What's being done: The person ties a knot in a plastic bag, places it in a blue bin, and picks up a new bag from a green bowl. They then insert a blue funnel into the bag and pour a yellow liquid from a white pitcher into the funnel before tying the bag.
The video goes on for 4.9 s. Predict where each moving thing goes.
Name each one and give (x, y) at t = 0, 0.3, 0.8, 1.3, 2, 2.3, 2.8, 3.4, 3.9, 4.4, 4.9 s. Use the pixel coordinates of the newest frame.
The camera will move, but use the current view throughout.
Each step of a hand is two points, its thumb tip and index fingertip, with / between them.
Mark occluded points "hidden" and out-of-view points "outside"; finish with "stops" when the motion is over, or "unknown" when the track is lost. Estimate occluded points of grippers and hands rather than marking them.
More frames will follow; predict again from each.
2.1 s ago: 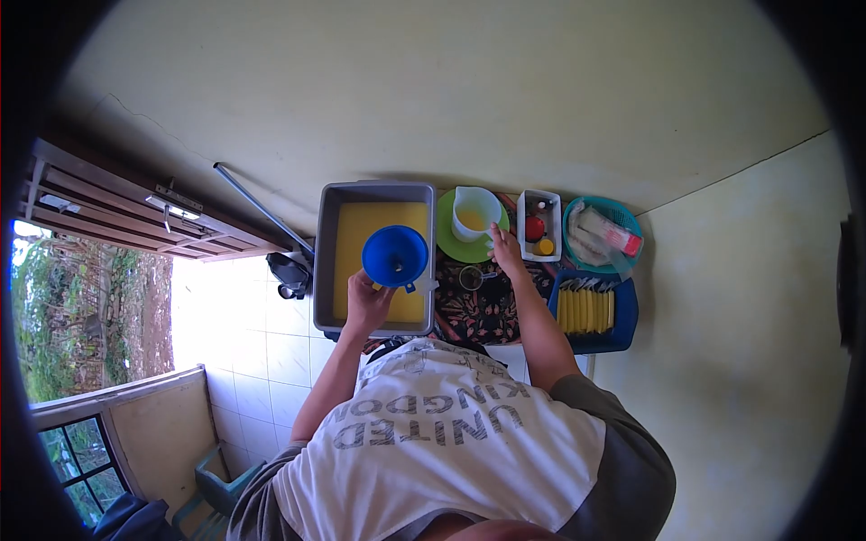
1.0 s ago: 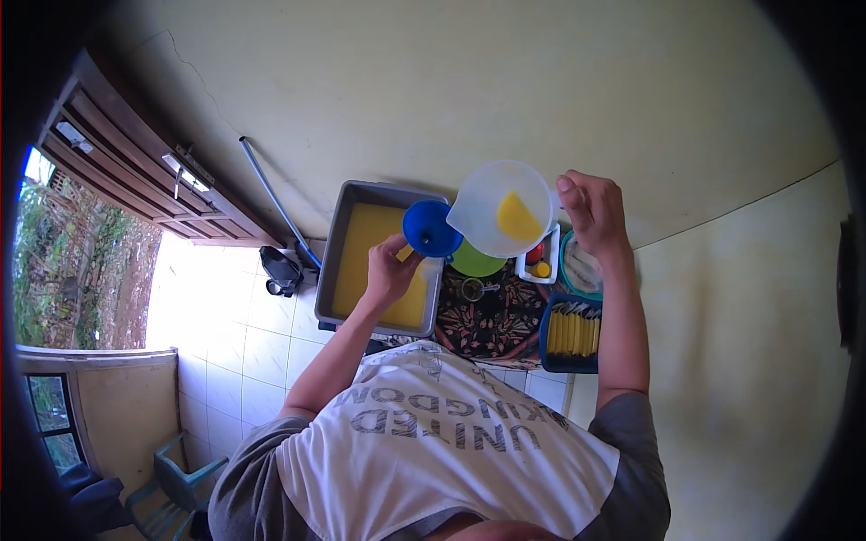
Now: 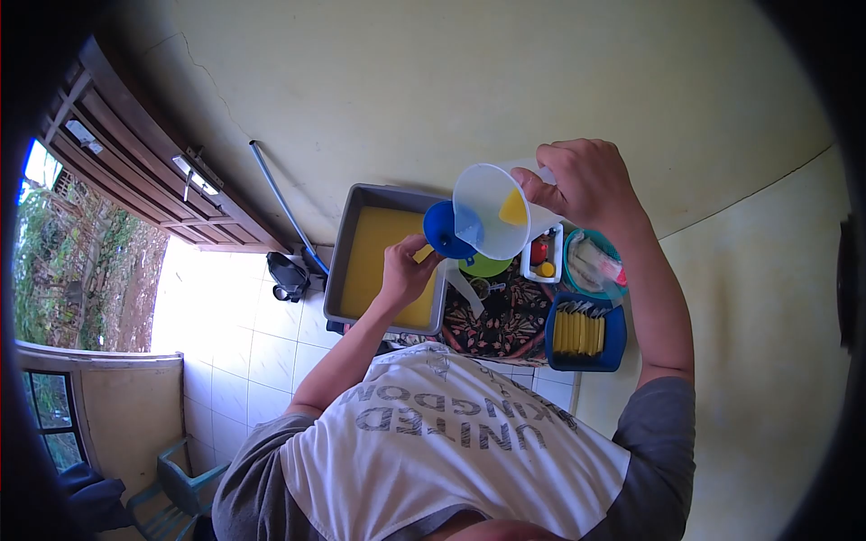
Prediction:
narrow clear plastic bag: (460, 285) (448, 277) (446, 273) (449, 278) (444, 270) (442, 270) (441, 272) stops
right hand: (515, 175)/(567, 183) (511, 177)/(562, 180) (496, 181)/(553, 178) unknown

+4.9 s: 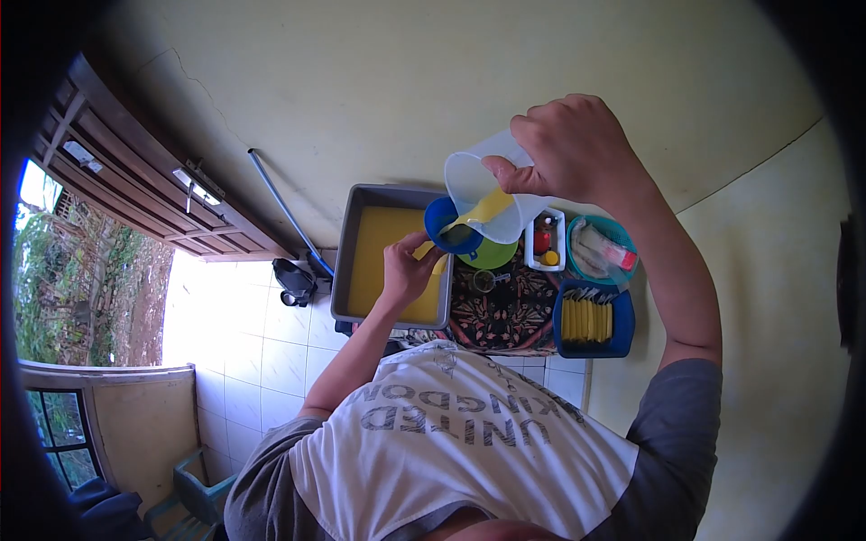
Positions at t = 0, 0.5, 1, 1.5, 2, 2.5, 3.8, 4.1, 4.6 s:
translucent white pitcher: (494, 191) (494, 189) (494, 189) (499, 195) (502, 208) (488, 225) (495, 220) stops
blue funnel: (453, 226) (453, 225) (453, 223) (449, 223) (447, 233) (443, 247) (476, 255) (518, 259) (465, 309)
narrow clear plastic bag: (438, 266) (438, 265) (440, 263) (437, 262) (436, 263) (439, 274) (455, 278) (464, 282) (477, 277)
left hand: (443, 248)/(439, 234) (444, 247)/(440, 233) (444, 245)/(440, 231) (440, 245)/(438, 232) (436, 253)/(437, 248) (435, 262)/(435, 258) (462, 273)/(461, 267) (471, 274)/(472, 267) (478, 271)/(479, 264)
right hand: (497, 163)/(551, 152) (496, 161)/(551, 152) (493, 163)/(547, 149) (526, 159)/(568, 173) (544, 201)/(532, 219) (514, 232)/(500, 248) (460, 279)/(481, 238) (493, 274)/(510, 253) (470, 318)/(478, 300)

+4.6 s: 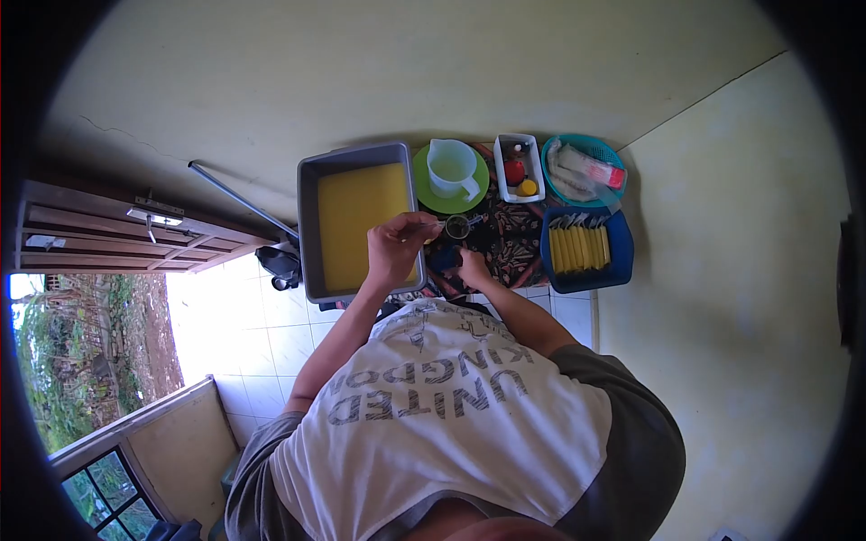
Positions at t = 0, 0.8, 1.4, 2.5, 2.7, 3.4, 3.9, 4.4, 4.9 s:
blue funnel: (445, 260) (433, 245) hidden hidden hidden hidden hidden hidden hidden
narrow clear plastic bag: (432, 237) (430, 224) (410, 216) (398, 236) (409, 250) (416, 256) stops
left hand: (431, 230)/(431, 221) (429, 214)/(417, 205) (404, 207)/(408, 204) (378, 197)/(393, 205) (381, 211)/(394, 215) stops
right hand: (451, 268)/(456, 248) (444, 222)/(451, 197) (402, 192)/(399, 189) (389, 212)/(389, 201) (391, 221)/(391, 216) (393, 226)/(399, 226) stops

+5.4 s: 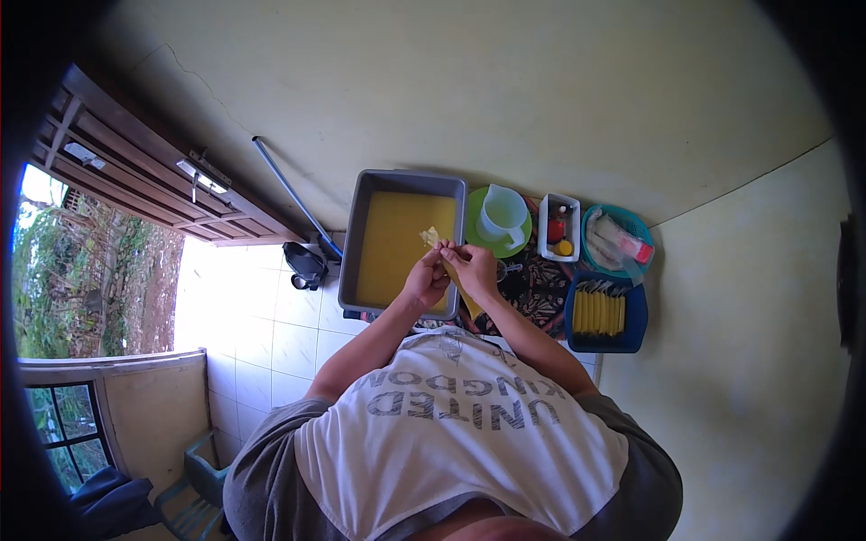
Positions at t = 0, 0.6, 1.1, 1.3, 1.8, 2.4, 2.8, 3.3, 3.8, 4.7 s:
narrow clear plastic bag: (461, 287) (458, 282) (442, 240) (437, 253) (428, 250) (439, 258) (442, 247) (452, 232) stops
left hand: (436, 243)/(446, 245) (436, 241)/(446, 244) (438, 240)/(439, 242) (436, 239)/(437, 240) (438, 241)/(440, 241) (451, 243)/(455, 245) (453, 235)/(456, 234) (450, 198)/(458, 200) (444, 195)/(455, 200) (429, 190)/(441, 197)
right hand: (445, 251)/(452, 254) (445, 250)/(450, 252) (442, 240)/(442, 227) (436, 231)/(430, 224) (435, 226)/(430, 233) (445, 219)/(440, 229) (449, 210)/(441, 215) (427, 254)/(469, 226) (454, 244)/(471, 232) (445, 251)/(466, 231)

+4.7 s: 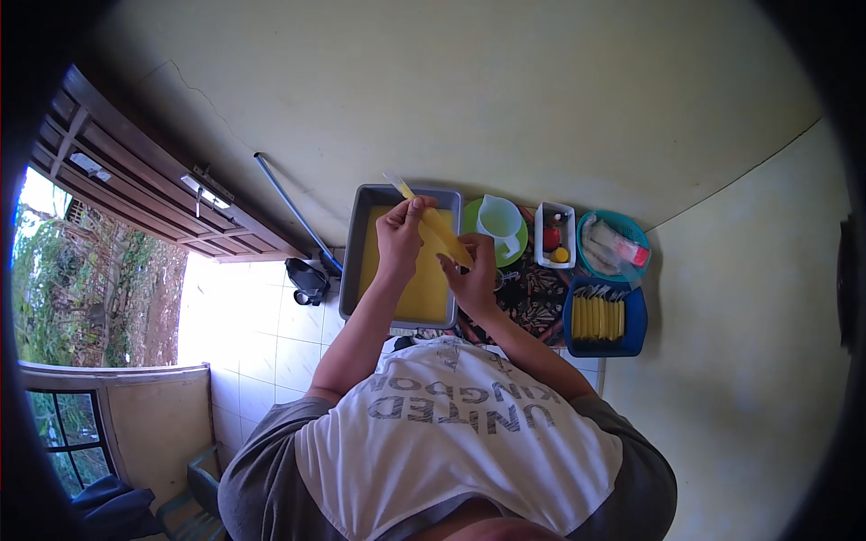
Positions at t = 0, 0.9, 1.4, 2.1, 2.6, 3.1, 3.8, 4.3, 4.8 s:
narrow clear plastic bag: (445, 234) (446, 235) (447, 241) (454, 243) (454, 250) (451, 258) (440, 282) (441, 291) (438, 282)
left hand: (422, 198)/(434, 205) (418, 203)/(432, 207) (430, 207)/(443, 214) (420, 210)/(434, 215) (421, 217)/(434, 219) (425, 220)/(439, 225) (431, 247)/(440, 253) (438, 257)/(443, 263) (436, 253)/(440, 257)
right hand: (440, 257)/(459, 237) (462, 261)/(475, 244) (466, 254)/(460, 253) (466, 260)/(464, 261) (470, 270)/(480, 249) (473, 264)/(454, 284) (422, 240)/(421, 244) (423, 233)/(423, 239) (426, 241)/(428, 250)

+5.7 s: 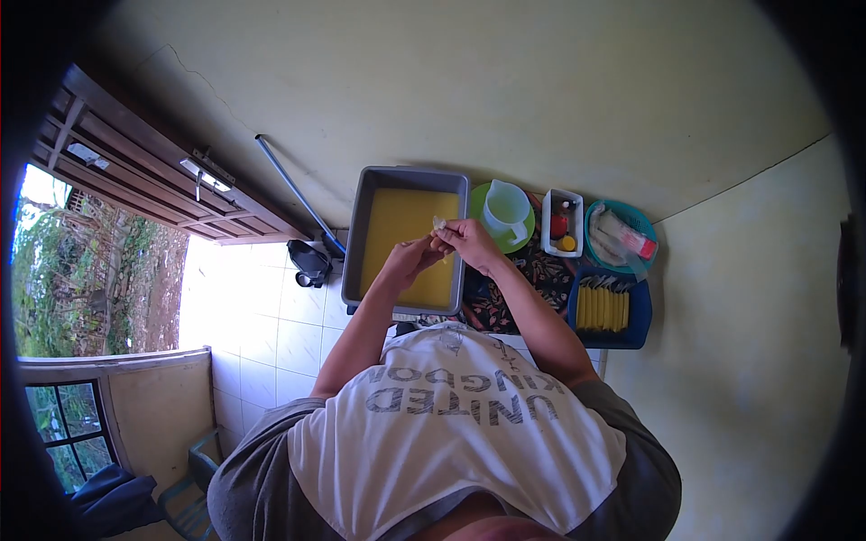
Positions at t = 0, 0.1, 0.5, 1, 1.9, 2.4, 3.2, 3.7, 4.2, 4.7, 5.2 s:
narrow clear plastic bag: (444, 254) (442, 249) (439, 241) (439, 244) (454, 252) (452, 243) (453, 247) (459, 256) (458, 254) (460, 253) (461, 263)
left hand: (429, 235)/(439, 241) (427, 235)/(437, 239) (436, 236)/(433, 239) (435, 237)/(416, 231) (443, 217)/(429, 221) (444, 215)/(430, 219) (452, 221)/(440, 224) (457, 229)/(444, 234) (452, 232)/(442, 237) stops
right hand: (438, 230)/(431, 236) (436, 234)/(429, 239) (438, 234)/(438, 231) (438, 227)/(433, 225) (452, 210)/(455, 205) (448, 217)/(447, 212) (460, 218)/(474, 217) (466, 231)/(467, 232) (460, 235)/(457, 237) (460, 234)/(462, 236) (462, 236)/(488, 239)

